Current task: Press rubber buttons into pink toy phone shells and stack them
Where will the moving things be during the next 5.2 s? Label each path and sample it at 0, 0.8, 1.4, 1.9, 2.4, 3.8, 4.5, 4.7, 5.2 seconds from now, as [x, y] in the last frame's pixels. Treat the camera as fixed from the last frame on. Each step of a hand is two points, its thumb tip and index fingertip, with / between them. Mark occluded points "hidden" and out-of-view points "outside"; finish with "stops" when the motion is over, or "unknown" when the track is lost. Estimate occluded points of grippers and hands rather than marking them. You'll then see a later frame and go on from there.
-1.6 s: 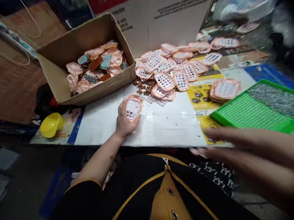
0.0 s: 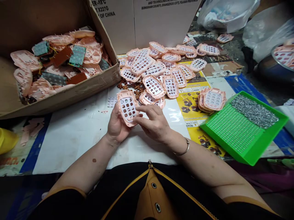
pink toy phone shell: [128, 108] [123, 107] [105, 104] [95, 101] [99, 103] [124, 111] [120, 110] [119, 107] [203, 85]
translucent rubber button pad: [148, 110] [148, 110] [148, 110] [144, 106] [140, 101] [138, 99] [121, 108] [119, 106] [202, 85]
left hand: [117, 101]/[131, 101] [110, 100]/[125, 98] [91, 99]/[107, 96] [77, 97]/[96, 93] [82, 98]/[104, 94] [114, 104]/[125, 101] [110, 102]/[122, 101] [109, 101]/[122, 99] [113, 104]/[130, 100]
right hand: [138, 118]/[134, 121] [129, 134]/[127, 118] [156, 95]/[156, 92] [136, 110]/[134, 111] [142, 99]/[141, 96] [144, 101]/[139, 95] [125, 135]/[122, 116] [131, 124]/[120, 118] [200, 98]/[191, 91]

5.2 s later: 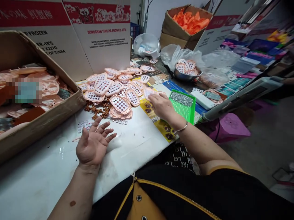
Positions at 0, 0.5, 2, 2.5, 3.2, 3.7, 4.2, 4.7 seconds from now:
pink toy phone shell: [150, 94] [159, 97] stops
pink toy phone shell: [120, 105] [120, 105] [116, 104] [97, 149] [36, 144] [76, 136] [81, 134] [79, 136]
translucent rubber button pad: [150, 93] [159, 97] stops
left hand: [86, 126]/[102, 118] [86, 127]/[100, 119] [81, 126]/[96, 119] [123, 140]/[116, 123] outside/[26, 127] [53, 129]/[83, 120] [65, 127]/[91, 121] [62, 128]/[91, 121]
right hand: [152, 102]/[146, 98] [159, 97]/[159, 94] [123, 114]/[123, 110] [113, 131]/[124, 137] [75, 144]/[78, 145] [104, 117]/[104, 115] [95, 142]/[94, 143] [96, 150]/[97, 144]

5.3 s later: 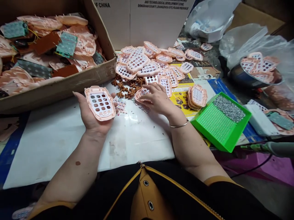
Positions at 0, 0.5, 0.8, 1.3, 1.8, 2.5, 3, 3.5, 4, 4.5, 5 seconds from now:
pink toy phone shell: [100, 103] [88, 100] [93, 102] [111, 107] [122, 108] [123, 91] [198, 91] [200, 89] [202, 93] stops
pink toy phone shell: [148, 94] [154, 88] [154, 88] [154, 88] [154, 88] [154, 88] [154, 88] [154, 88] [152, 85] [112, 128] [101, 106]
translucent rubber button pad: [144, 108] [142, 103] [141, 101] [139, 94] [121, 105] [123, 90] [199, 91] [201, 88] [202, 93] stops
translucent rubber button pad: [105, 99] [105, 99] [105, 99] [105, 99] [105, 99] [105, 99] [105, 99] [105, 99] [105, 99] [105, 99] [116, 94]
left hand: [73, 89]/[99, 89] [56, 88]/[91, 83] [64, 90]/[96, 88] [89, 90]/[115, 92] [112, 106]/[125, 97] [91, 90]/[121, 93] [91, 88]/[119, 95] [91, 90]/[117, 94] [107, 92]/[118, 95] [109, 100]/[144, 109] [83, 92]/[98, 81]
right hand: [143, 100]/[141, 101] [149, 109]/[151, 110] [149, 101]/[147, 104] [141, 93]/[141, 94] [123, 113]/[120, 111] [129, 105]/[118, 98] [196, 96]/[193, 95] [188, 98]/[191, 88] [145, 91]/[151, 78] [139, 133]/[118, 131] [136, 98]/[126, 91]

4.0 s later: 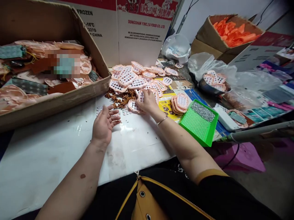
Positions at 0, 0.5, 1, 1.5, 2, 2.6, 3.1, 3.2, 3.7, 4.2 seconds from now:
pink toy phone shell: [142, 97] [115, 134] [103, 117] [94, 110] [109, 116] [110, 114] [109, 112] [109, 112] [106, 110] [188, 88]
translucent rubber button pad: [101, 112] [101, 112] [111, 106] [122, 100] [133, 94] [108, 113] [108, 111] [107, 111] [104, 110] [185, 87]
left hand: [106, 105]/[114, 106] [108, 111]/[139, 117] [84, 105]/[97, 95] [71, 103]/[89, 93] [97, 108]/[109, 102] [95, 105]/[106, 100] [95, 104]/[106, 102] [95, 105]/[106, 102] [85, 102]/[101, 98] [99, 104]/[112, 103]
right hand: [137, 102]/[141, 91] [136, 139]/[118, 137] [130, 109]/[121, 102] [97, 98]/[99, 101] [138, 95]/[134, 94] [117, 119]/[107, 115] [110, 132]/[106, 116] [109, 133]/[106, 116] [113, 127]/[105, 121] [182, 95]/[180, 95]

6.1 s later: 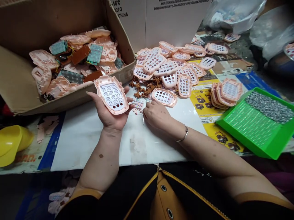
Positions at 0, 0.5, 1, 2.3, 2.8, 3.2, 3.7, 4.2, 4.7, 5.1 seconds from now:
pink toy phone shell: [112, 95] [127, 97] [144, 103] [135, 100] [140, 100] [188, 76] [242, 83] [236, 87] stops
pink toy phone shell: [164, 97] [164, 97] [164, 97] [164, 97] [164, 97] [164, 97] [164, 97] [163, 94] [131, 103] [129, 101]
translucent rubber button pad: [111, 94] [128, 96] [145, 101] [135, 99] [140, 99] [191, 75] [243, 82] [237, 86] stops
left hand: [84, 88]/[118, 82] [115, 91]/[130, 87] [135, 96]/[144, 93] [116, 95]/[134, 89] [124, 96]/[139, 91] [124, 93]/[143, 89] [126, 96]/[142, 90] [113, 91]/[125, 92] [115, 88]/[135, 88] [111, 87]/[131, 86]
right hand: [145, 112]/[146, 115] [149, 108]/[147, 110] [149, 115]/[146, 116] [139, 126]/[137, 111] [145, 120]/[137, 112] [186, 95]/[175, 87] [231, 93]/[227, 94] [164, 101]/[165, 101] [156, 95]/[150, 88] [156, 102]/[157, 104]

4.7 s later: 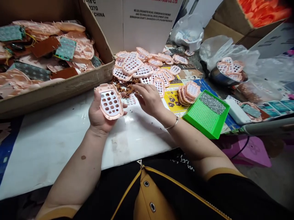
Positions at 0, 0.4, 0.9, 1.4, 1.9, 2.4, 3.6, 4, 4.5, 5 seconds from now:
pink toy phone shell: [110, 102] [108, 100] [109, 100] [113, 101] [123, 105] [124, 103] [195, 88] stops
pink toy phone shell: [159, 87] [159, 87] [159, 87] [159, 87] [159, 87] [159, 87] [159, 85] [157, 96] [161, 95] [155, 93]
translucent rubber button pad: [131, 101] [131, 101] [131, 101] [137, 98] [132, 97] [123, 102] [195, 87] stops
left hand: [92, 87]/[114, 87] [88, 86]/[110, 86] [76, 87]/[112, 87] [93, 86]/[113, 90] [113, 95]/[123, 95] [110, 96]/[127, 94] [94, 88]/[115, 92] [91, 89]/[111, 91] [107, 90]/[120, 95] [113, 91]/[126, 97]
right hand: [135, 95]/[130, 89] [136, 102]/[137, 104] [143, 101]/[141, 100] [140, 98]/[137, 100] [139, 101]/[134, 96] [127, 129]/[123, 112] [144, 97]/[147, 95] [157, 88]/[159, 89] [159, 99]/[156, 100] [159, 101]/[155, 102]

